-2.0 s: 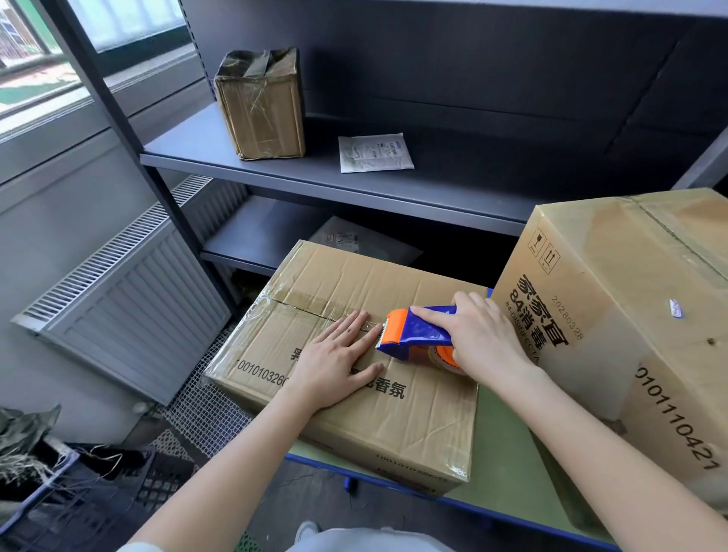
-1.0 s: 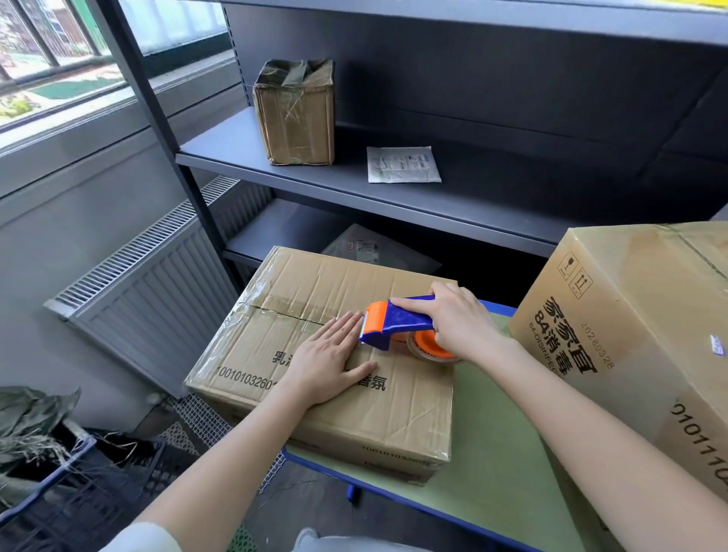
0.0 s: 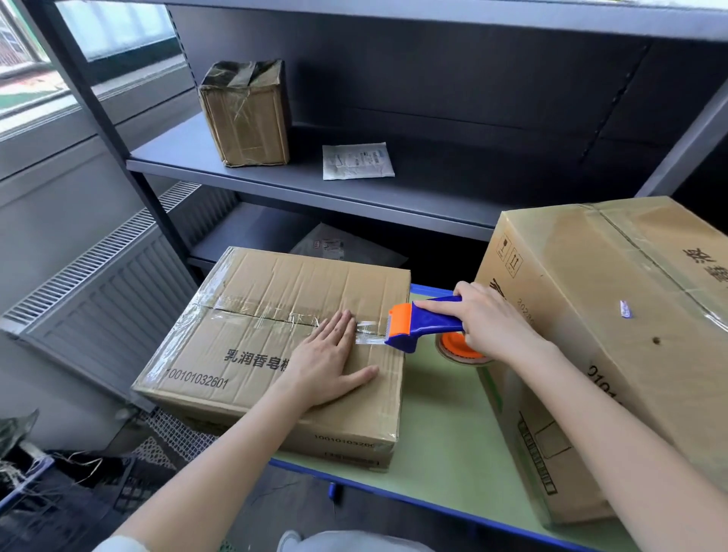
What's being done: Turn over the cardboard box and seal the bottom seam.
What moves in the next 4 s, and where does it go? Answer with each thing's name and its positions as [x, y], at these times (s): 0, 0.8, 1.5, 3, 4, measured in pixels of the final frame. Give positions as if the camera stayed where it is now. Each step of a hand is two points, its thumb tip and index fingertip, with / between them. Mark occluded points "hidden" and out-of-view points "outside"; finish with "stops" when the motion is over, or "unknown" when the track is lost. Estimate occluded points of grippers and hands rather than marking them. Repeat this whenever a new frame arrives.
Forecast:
medium cardboard box with black print: [287, 345] [279, 336] [279, 334] [274, 328] [276, 326]
orange and blue tape dispenser: [430, 323] [415, 331] [452, 340] [470, 346] [417, 340]
left hand: [381, 367]/[355, 307] [388, 375]/[362, 308] [386, 376]/[360, 308] [379, 366]/[355, 305] [376, 373]/[381, 344]
right hand: [450, 312]/[413, 282] [444, 322]/[405, 290] [479, 333]/[440, 299] [501, 334]/[454, 305] [419, 321]/[396, 309]

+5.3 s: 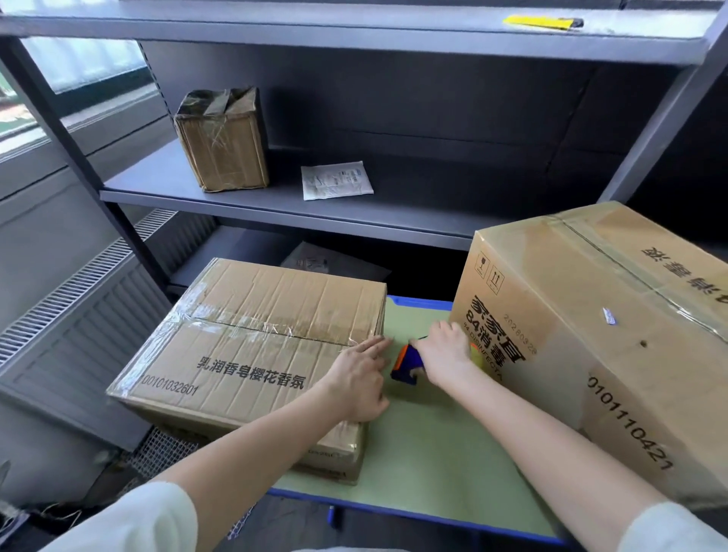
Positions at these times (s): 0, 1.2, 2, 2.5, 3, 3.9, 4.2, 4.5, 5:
medium cardboard box with black print: [259, 353] [253, 358] [272, 360] [273, 361] [336, 360] [331, 350] [338, 355] [345, 353] [362, 352]
orange and blue tape dispenser: [414, 360] [365, 323] [262, 325] [319, 297] stops
left hand: [388, 391]/[377, 369] [356, 366]/[373, 343] [199, 352]/[205, 322] [194, 344]/[193, 319] [225, 407]/[237, 354] [240, 454]/[265, 372] [305, 436]/[319, 398] [330, 428]/[331, 369] [363, 345]/[355, 320]
right hand: [426, 362]/[416, 338] [379, 333]/[401, 291] [306, 358]/[301, 321] [267, 391]/[261, 354] [262, 388]/[291, 344] [254, 452]/[286, 361] [362, 455]/[338, 365] [319, 443]/[334, 355] [352, 421]/[357, 353]

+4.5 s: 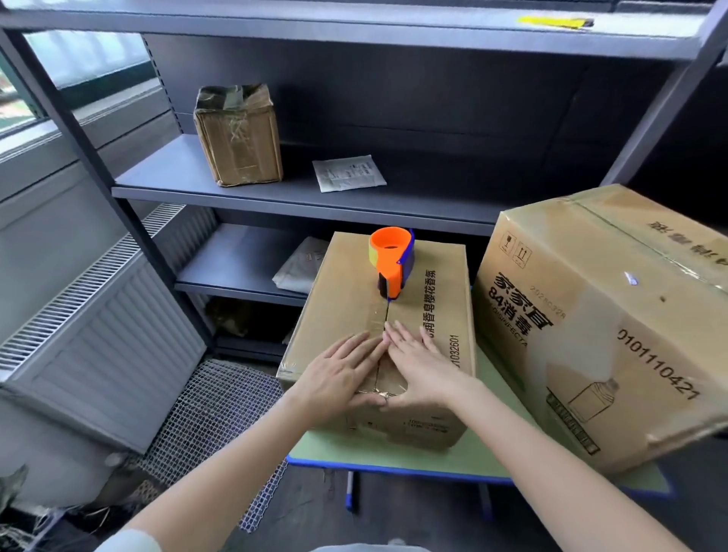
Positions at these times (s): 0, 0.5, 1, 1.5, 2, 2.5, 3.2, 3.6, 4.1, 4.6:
medium cardboard box with black print: [383, 330] [399, 329] stops
orange and blue tape dispenser: [391, 259] [391, 259] [405, 245] [411, 256] [418, 269] [358, 307] [397, 374] [405, 390] [398, 392] [405, 388]
left hand: [388, 392]/[377, 343] [409, 318]/[396, 298] [375, 291]/[375, 283] [380, 291]/[383, 293] [360, 279]/[360, 287] [314, 314]/[316, 329] [257, 368]/[259, 384] [288, 364]/[281, 389] [302, 373]/[294, 403] [298, 369]/[308, 380]
right hand: [377, 407]/[381, 328] [407, 385]/[400, 326] [423, 256]/[399, 225] [413, 276]/[401, 259] [412, 311]/[403, 240] [375, 310]/[345, 273] [424, 334]/[379, 306] [426, 348]/[388, 320] [420, 354]/[384, 324] [419, 357]/[387, 322]

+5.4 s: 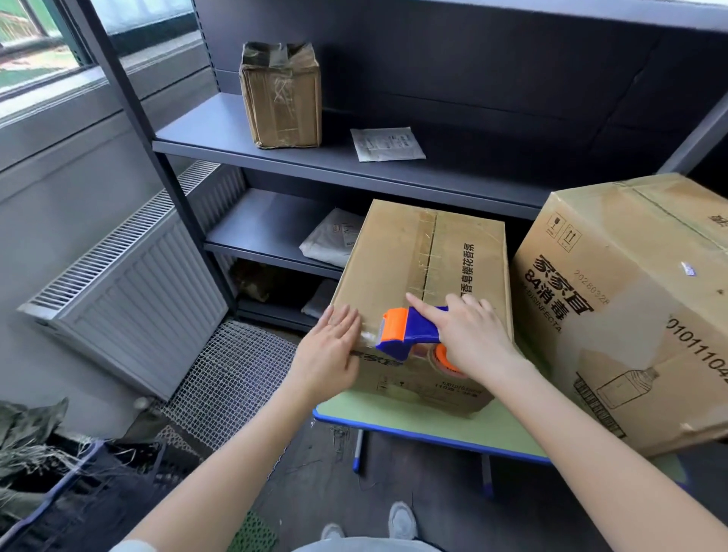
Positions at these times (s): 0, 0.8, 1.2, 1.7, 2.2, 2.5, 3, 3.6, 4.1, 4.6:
medium cardboard box with black print: [423, 296] [418, 297] [412, 294] [413, 293] [399, 289] [404, 288] [401, 291] [396, 288] [396, 282] [394, 281]
orange and blue tape dispenser: [416, 332] [475, 340] [609, 362] [620, 364] [569, 359] [579, 358] [605, 364] [719, 377] [615, 377] [565, 358]
left hand: [347, 350]/[352, 323] [377, 350]/[367, 331] [362, 347]/[361, 319] [449, 359]/[435, 336] [416, 360]/[413, 326] [451, 355]/[443, 336] [445, 358]/[444, 337] [440, 351]/[427, 332] [472, 375]/[471, 340] [483, 362]/[478, 344]
right hand: [438, 313]/[409, 277] [456, 312]/[425, 284] [545, 319]/[503, 289] [540, 332]/[507, 298] [501, 338]/[478, 298] [503, 346]/[487, 298] [521, 346]/[498, 301] [601, 345]/[560, 307] [550, 359]/[514, 327] [511, 350]/[484, 324]

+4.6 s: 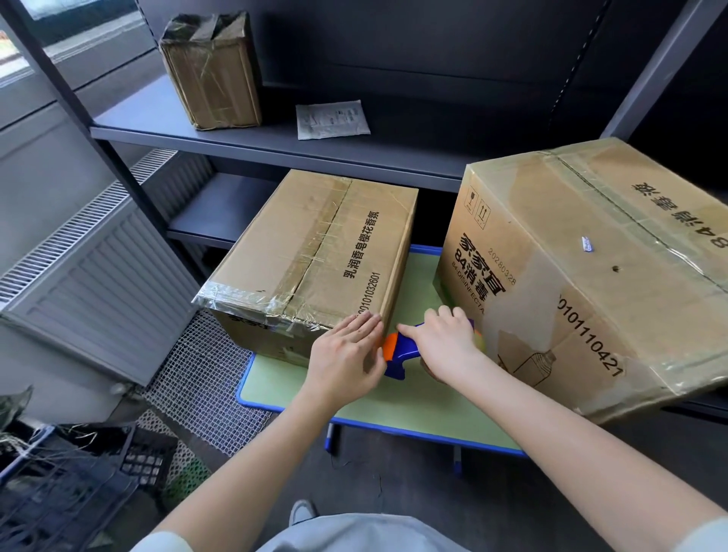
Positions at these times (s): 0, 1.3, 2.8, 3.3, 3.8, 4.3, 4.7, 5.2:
medium cardboard box with black print: [313, 267] [304, 269] [307, 269] [327, 272] [330, 274] [329, 272] [334, 276] [334, 276]
orange and blue tape dispenser: [409, 348] [397, 266] [365, 273] stops
left hand: [379, 350]/[383, 331] [366, 350]/[367, 327] [265, 347]/[277, 318] [213, 338]/[233, 344] [246, 332]/[240, 351] [235, 330]/[234, 345] [228, 335]/[239, 331] [277, 325]/[280, 310]
right hand: [417, 336]/[394, 310] [404, 274]/[435, 227] [305, 325]/[298, 312] [254, 318]/[242, 299] [247, 332]/[240, 305] [252, 330]/[239, 307] [261, 328]/[242, 303] [295, 330]/[280, 301]

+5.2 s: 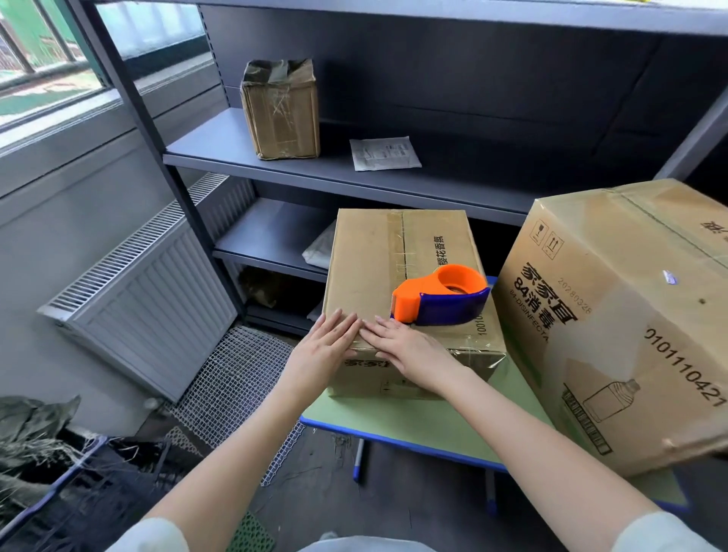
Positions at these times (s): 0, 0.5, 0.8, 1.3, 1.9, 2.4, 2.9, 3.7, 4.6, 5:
left hand: [359, 343]/[353, 328] [384, 349]/[369, 328] [411, 342]/[403, 329] [435, 355]/[435, 332] [461, 357]/[453, 338] [474, 364]/[482, 340] [487, 366]/[498, 341] [501, 356]/[500, 345] [494, 359]/[495, 345] [468, 368]/[497, 344]
right hand: [373, 348]/[357, 320] [394, 350]/[381, 324] [428, 353]/[409, 329] [448, 355]/[436, 323] [480, 356]/[463, 323] [518, 339]/[502, 321] [508, 355]/[510, 363] [497, 361]/[506, 353] [481, 371]/[498, 372] [494, 368]/[502, 364]

